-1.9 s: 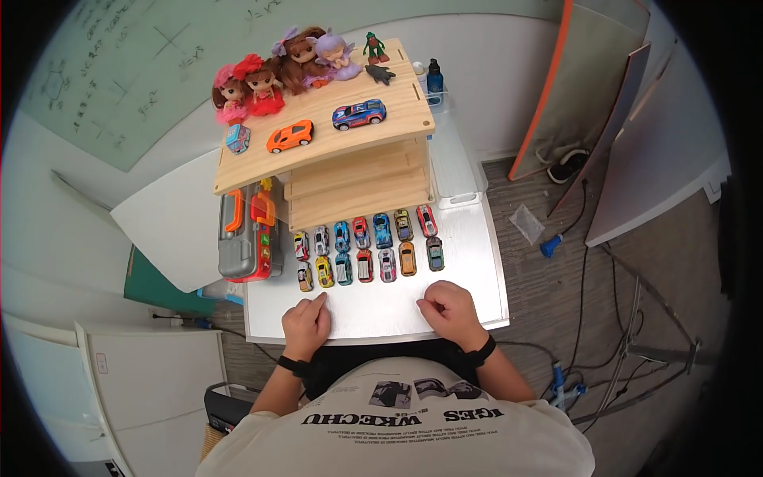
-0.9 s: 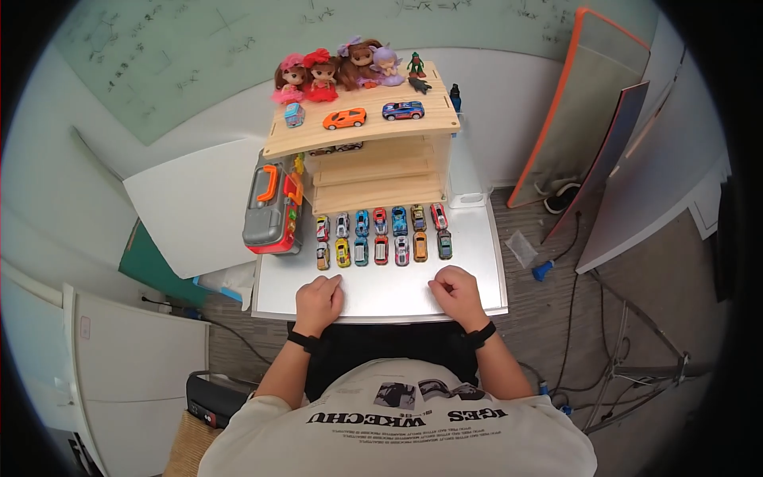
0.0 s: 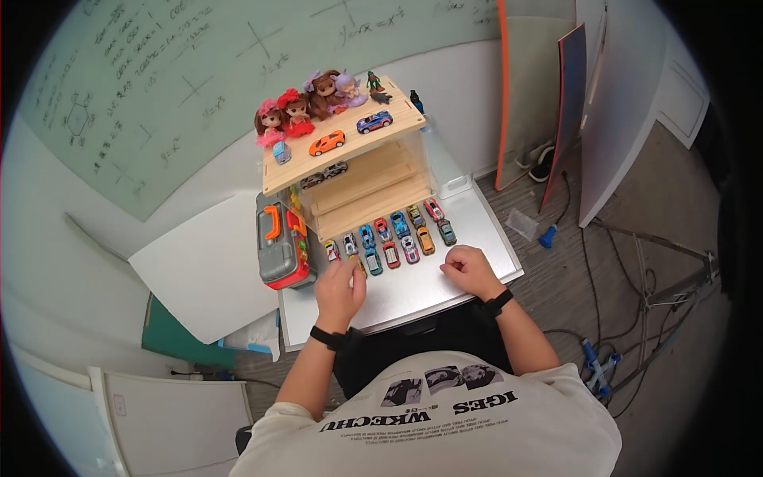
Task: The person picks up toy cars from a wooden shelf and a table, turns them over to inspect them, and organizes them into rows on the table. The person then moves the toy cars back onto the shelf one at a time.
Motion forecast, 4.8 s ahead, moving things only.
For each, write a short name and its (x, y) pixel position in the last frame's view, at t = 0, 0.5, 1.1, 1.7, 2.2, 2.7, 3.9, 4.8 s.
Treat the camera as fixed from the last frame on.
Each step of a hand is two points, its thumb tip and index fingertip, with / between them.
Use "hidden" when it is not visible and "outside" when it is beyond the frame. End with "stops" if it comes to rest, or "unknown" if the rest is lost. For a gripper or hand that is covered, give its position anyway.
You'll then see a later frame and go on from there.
dark green toy car: (447, 231) (447, 231) (447, 231) (447, 231) (447, 231) (447, 231) (365, 155) (361, 158)
left hand: (356, 268)/(358, 260) (361, 270)/(363, 268) (335, 289)/(331, 304) (350, 303)/(344, 318) (350, 302)/(344, 317) (351, 303)/(346, 315) (347, 307)/(345, 316) (347, 308)/(345, 315)
right hand: (443, 268)/(453, 268) (443, 269)/(453, 269) (442, 268)/(453, 268) (442, 268)/(449, 268) (441, 268)/(450, 268) (445, 241)/(456, 228) (371, 159)/(367, 142) (367, 170)/(367, 157)

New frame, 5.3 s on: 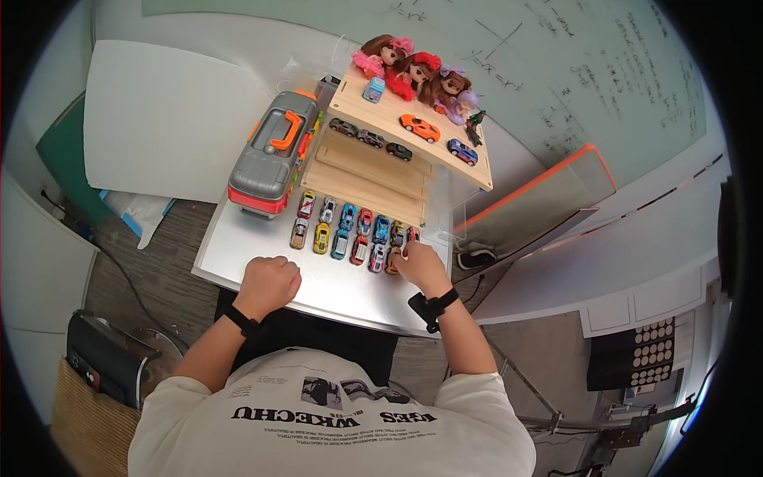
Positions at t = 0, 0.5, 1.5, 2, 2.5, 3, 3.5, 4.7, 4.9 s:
small amber toy car: (392, 261) (411, 214) (422, 162) stops
left hand: (296, 274)/(288, 279) (296, 274)/(287, 280) (294, 274)/(287, 278) (295, 275)/(288, 278) (297, 262)/(284, 267) (304, 240)/(284, 255) (304, 243)/(286, 254) (301, 244)/(289, 242) (294, 243)/(286, 239)
right hand: (394, 257)/(405, 260) (413, 219)/(419, 217) (427, 158)/(424, 147) (394, 219)/(405, 229) (377, 260)/(387, 272) (374, 272)/(387, 275) (377, 272)/(387, 274) (387, 280)/(395, 278) (387, 269)/(394, 263)

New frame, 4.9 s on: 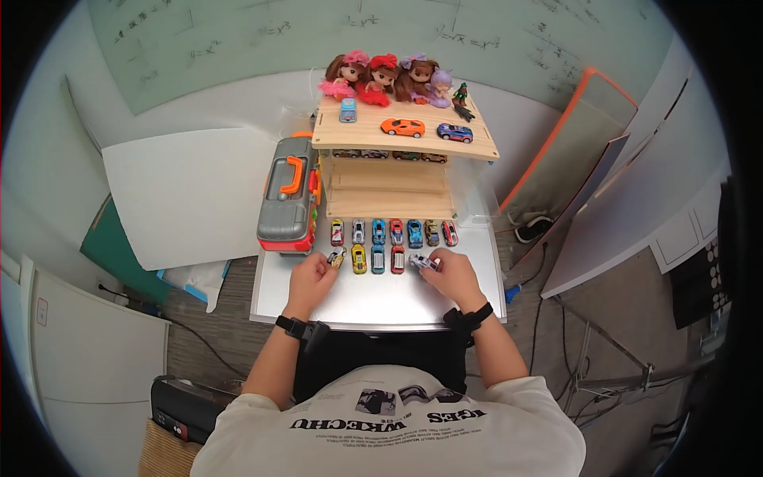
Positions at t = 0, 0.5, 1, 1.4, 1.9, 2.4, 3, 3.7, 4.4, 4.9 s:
white and pink toy car: (423, 262) (359, 176) (348, 179) stops
white and gold toy car: (335, 258) (339, 260) (339, 262) (340, 261) (338, 252) (341, 271) (335, 270) (348, 251) (373, 176) (374, 177)
left hand: (333, 270)/(325, 269) (335, 272)/(327, 271) (338, 274)/(328, 271) (338, 274)/(329, 271) (335, 268)/(329, 262) (342, 281)/(332, 272) (339, 276)/(332, 286) (331, 270)/(333, 279) stops
right hand: (425, 270)/(432, 262) (363, 184)/(366, 176) (351, 183)/(353, 175) (349, 183)/(352, 173) (332, 258)/(343, 247) (342, 282)/(345, 274) (336, 289)/(346, 276) (353, 262)/(357, 249) (375, 183)/(377, 172) (377, 183)/(378, 173)

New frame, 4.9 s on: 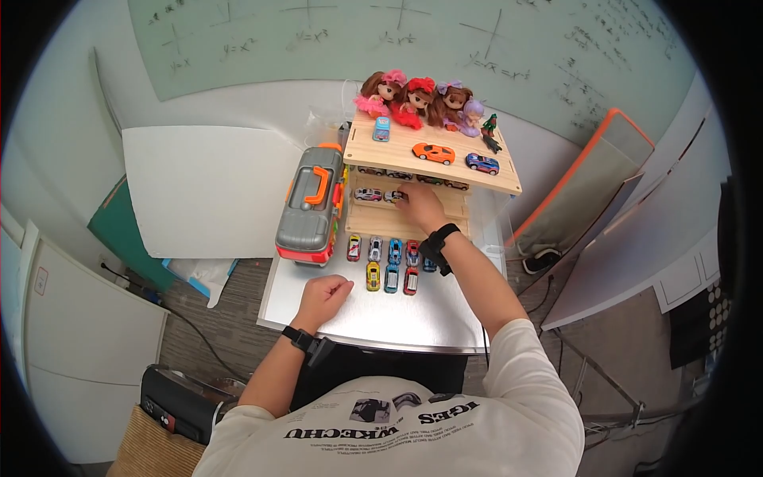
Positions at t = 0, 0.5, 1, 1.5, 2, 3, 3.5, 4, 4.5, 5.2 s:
red toy car with white roof: (411, 280) (411, 280) (417, 293) (435, 295) (446, 291) stops
yellow toy car: (373, 277) (373, 277) (373, 277) (375, 272) (365, 276) (349, 272) (359, 275) stops
left hand: (350, 286)/(347, 288) (349, 285)/(347, 289) (352, 285)/(347, 288) (387, 277)/(367, 271) (368, 274)/(363, 273) (355, 268)/(357, 261) (363, 270)/(365, 250) (359, 289)/(369, 253) stops
right hand: (399, 203)/(400, 193) (402, 235)/(409, 231) (420, 301)/(428, 295) (440, 299)/(440, 299) (454, 293)/(449, 300) (457, 294)/(453, 296) stops

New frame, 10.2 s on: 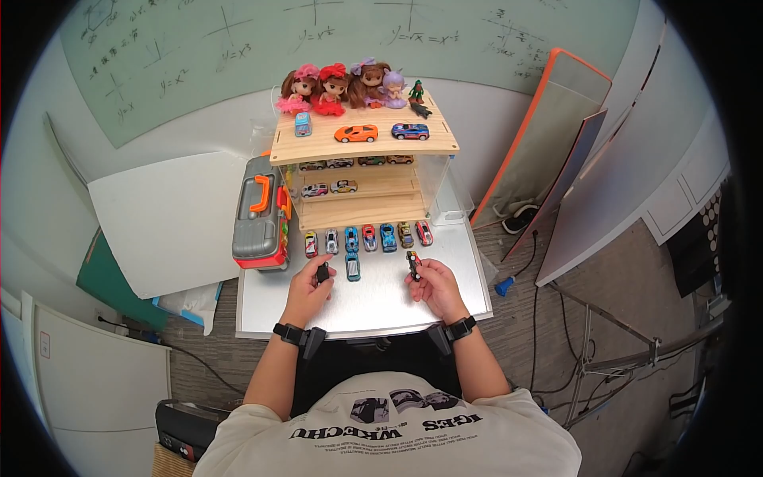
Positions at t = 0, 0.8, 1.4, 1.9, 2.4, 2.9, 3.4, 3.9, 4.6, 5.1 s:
red toy car with white roof: (412, 265) (413, 265) (414, 266) (413, 265) (414, 266) (413, 265) (413, 265) (414, 265) (404, 256) (372, 183)
right hand: (420, 266)/(416, 269) (420, 266)/(415, 269) (420, 266)/(415, 269) (420, 266)/(415, 269) (420, 266)/(415, 270) (420, 266)/(415, 269) (420, 266)/(415, 268) (421, 266)/(415, 268) (405, 258)/(405, 258) (380, 186)/(381, 178)

